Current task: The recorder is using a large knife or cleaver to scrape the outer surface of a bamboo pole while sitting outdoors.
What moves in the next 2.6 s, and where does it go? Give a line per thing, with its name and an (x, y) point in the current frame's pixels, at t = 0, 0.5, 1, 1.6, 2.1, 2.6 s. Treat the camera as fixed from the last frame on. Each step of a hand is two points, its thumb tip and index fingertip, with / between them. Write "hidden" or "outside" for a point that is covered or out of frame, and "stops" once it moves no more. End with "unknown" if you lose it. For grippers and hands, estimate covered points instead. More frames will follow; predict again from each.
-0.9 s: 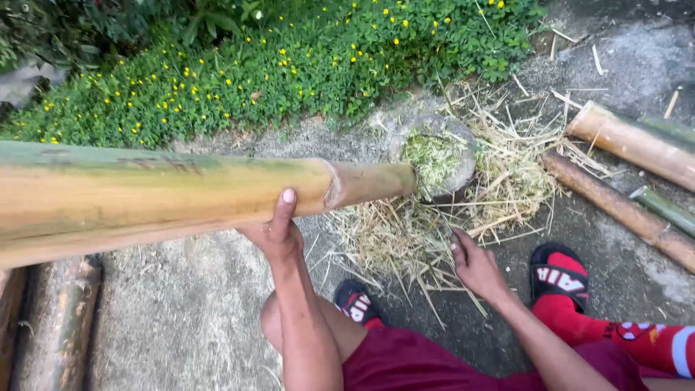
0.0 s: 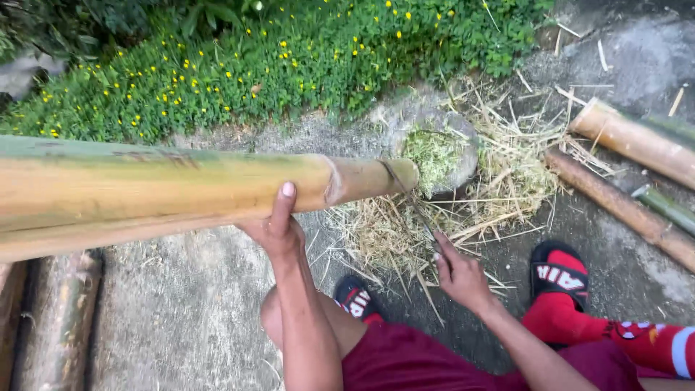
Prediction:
large metal knife: (415, 205) (439, 215) (423, 209) (437, 218) (422, 209) (420, 217)
right hand: (438, 251)/(437, 222) (449, 239)/(451, 217) (443, 246)/(443, 224) (450, 247)/(453, 224) (439, 250)/(438, 223) (433, 255)/(431, 231)

